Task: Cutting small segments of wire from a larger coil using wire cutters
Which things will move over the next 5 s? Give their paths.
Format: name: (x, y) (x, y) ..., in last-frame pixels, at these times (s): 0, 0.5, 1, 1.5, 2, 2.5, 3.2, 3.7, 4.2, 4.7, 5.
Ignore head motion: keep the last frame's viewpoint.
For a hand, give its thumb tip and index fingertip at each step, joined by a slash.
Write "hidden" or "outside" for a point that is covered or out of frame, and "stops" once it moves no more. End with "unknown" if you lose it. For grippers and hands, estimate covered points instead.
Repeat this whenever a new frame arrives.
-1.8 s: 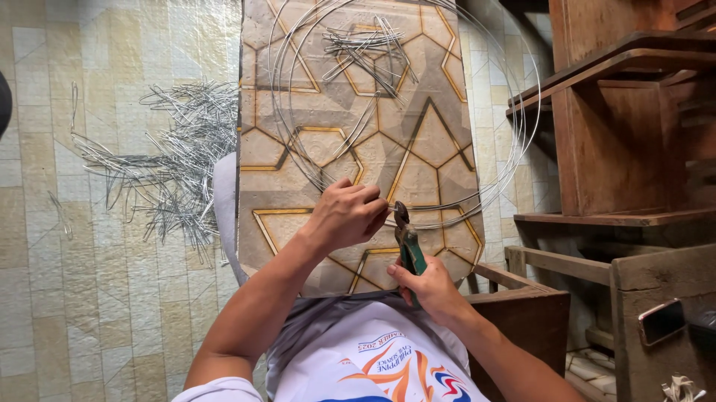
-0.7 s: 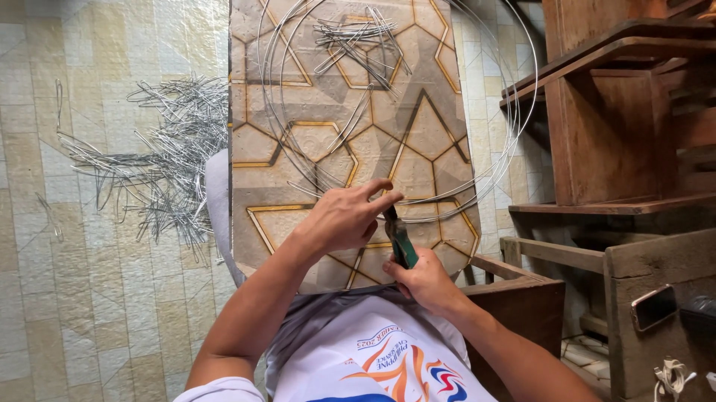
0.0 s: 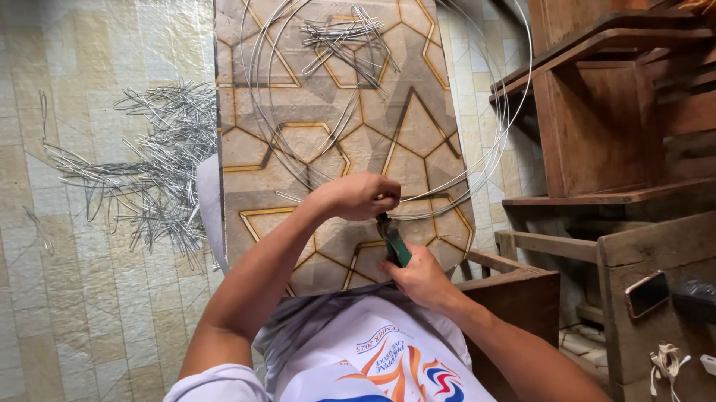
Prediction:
green-handled wire cutters: (393, 241) (427, 255) (400, 164) (399, 165) (402, 166) (407, 170) stops
large coil of silver wire: (377, 96) (379, 95) (385, 106) (385, 106) (385, 106) (385, 106) (387, 106) (378, 114) (370, 130) (368, 126) (363, 119)
short hairpin-shaped wire piece: (338, 127) (338, 127) (338, 127) (344, 122) (350, 117) (333, 143) (299, 196) hidden hidden hidden hidden
small bunch of cut wire segments: (330, 202) (355, 197) (362, 192) (382, 44) (386, 52) (386, 52) hidden hidden hidden hidden hidden
left hand: (395, 205)/(390, 208) (380, 199)/(373, 203) (381, 191)/(375, 180) (420, 98)/(421, 83) (357, 104)/(350, 96) (384, 197)/(375, 181) (350, 220)/(332, 218) (295, 173)/(289, 178) (220, 153)/(241, 142) (180, 130)/(196, 125) (274, 116)/(283, 111)
right hand: (381, 265)/(392, 274) (420, 276)/(421, 254) (403, 185)/(414, 154) (403, 183)/(418, 158) (402, 185)/(415, 159) (411, 211)/(410, 188) (484, 196)/(475, 156) (463, 218)/(468, 216) (331, 253)/(350, 249) (385, 261)/(370, 247) (434, 249)/(424, 238)

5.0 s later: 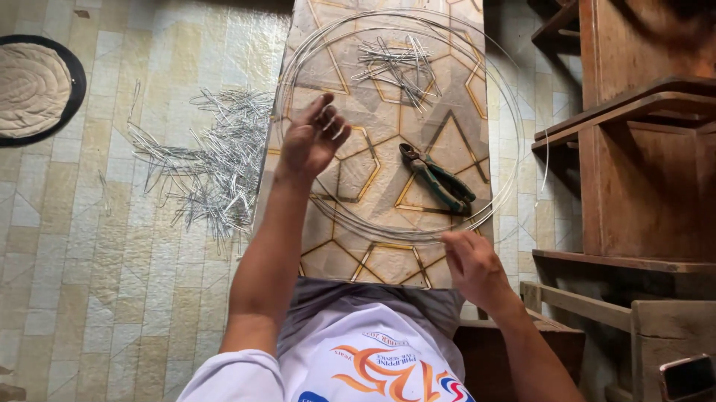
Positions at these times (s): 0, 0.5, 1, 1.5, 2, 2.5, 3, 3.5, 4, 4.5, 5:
left hand: (320, 100)/(329, 97) (339, 104)/(353, 100) (332, 97)/(348, 89) (335, 102)/(353, 89) (336, 100)/(349, 100) (334, 101)/(345, 104) (336, 102)/(351, 104) (345, 119)/(366, 137) (343, 113)/(352, 144) stops
right hand: (447, 250)/(438, 236) (453, 245)/(443, 234) (463, 248)/(446, 233) (461, 245)/(447, 233) (467, 245)/(450, 231) (392, 199)/(393, 182) (370, 181)/(367, 182) (379, 172)/(375, 175) (375, 173)/(372, 167) (380, 182)/(373, 179) (379, 183)/(372, 179)

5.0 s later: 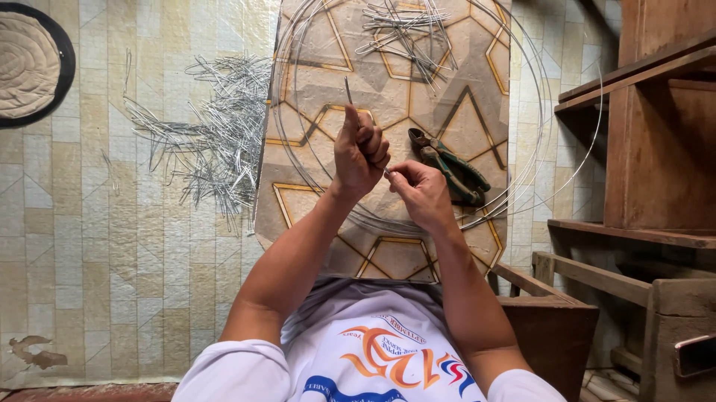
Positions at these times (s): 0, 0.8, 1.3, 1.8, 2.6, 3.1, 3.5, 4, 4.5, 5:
large coil of silver wire: (409, 107) (411, 107) (416, 109) (422, 108) (420, 110) (419, 109) (420, 106) (424, 109) (422, 112) (427, 115)
short hairpin-shaped wire piece: (356, 116) (368, 124) (297, 105) (364, 117) (358, 95) stops
left hand: (344, 105)/(359, 140) (367, 122)/(376, 153) (266, 84)/(289, 79) (368, 138)/(373, 113) (401, 174)/(401, 171) (398, 166)/(400, 158) (402, 166)/(409, 164) (404, 165)/(415, 161) (402, 170)/(406, 165) (404, 172)/(395, 176)
right hand: (391, 176)/(383, 171) (390, 172)/(382, 172) (382, 183)/(376, 183) (395, 172)/(389, 169) (408, 176)/(407, 168) (404, 170)/(397, 171) (403, 168)/(395, 167) (403, 167)/(398, 167) (406, 179)/(409, 164) (412, 173)/(396, 147)

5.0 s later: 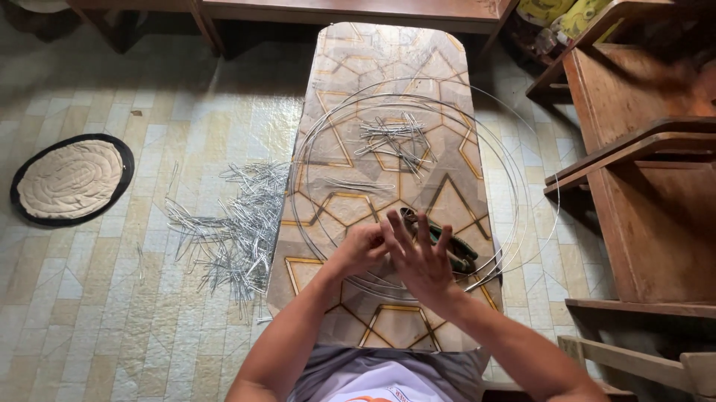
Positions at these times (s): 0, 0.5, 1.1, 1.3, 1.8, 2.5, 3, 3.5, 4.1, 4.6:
large coil of silver wire: (408, 197) (411, 195) (415, 188) (409, 187) (401, 189) stops
left hand: (395, 244)/(388, 248) (394, 242)/(392, 245) (392, 240)/(397, 238) (395, 241)/(399, 239) (392, 233)/(395, 232) (392, 233)/(394, 237) (391, 238)/(394, 238) (390, 226)/(393, 229) (387, 230)/(390, 234) (386, 226)/(385, 233)
right hand: (400, 243)/(384, 221) (398, 236)/(401, 233) (403, 243)/(404, 238) (402, 244)/(402, 235) (408, 247)/(411, 237) (395, 238)/(394, 232) (399, 242)/(394, 238) (423, 254)/(424, 241) (435, 257)/(423, 250) (431, 265)/(423, 240)

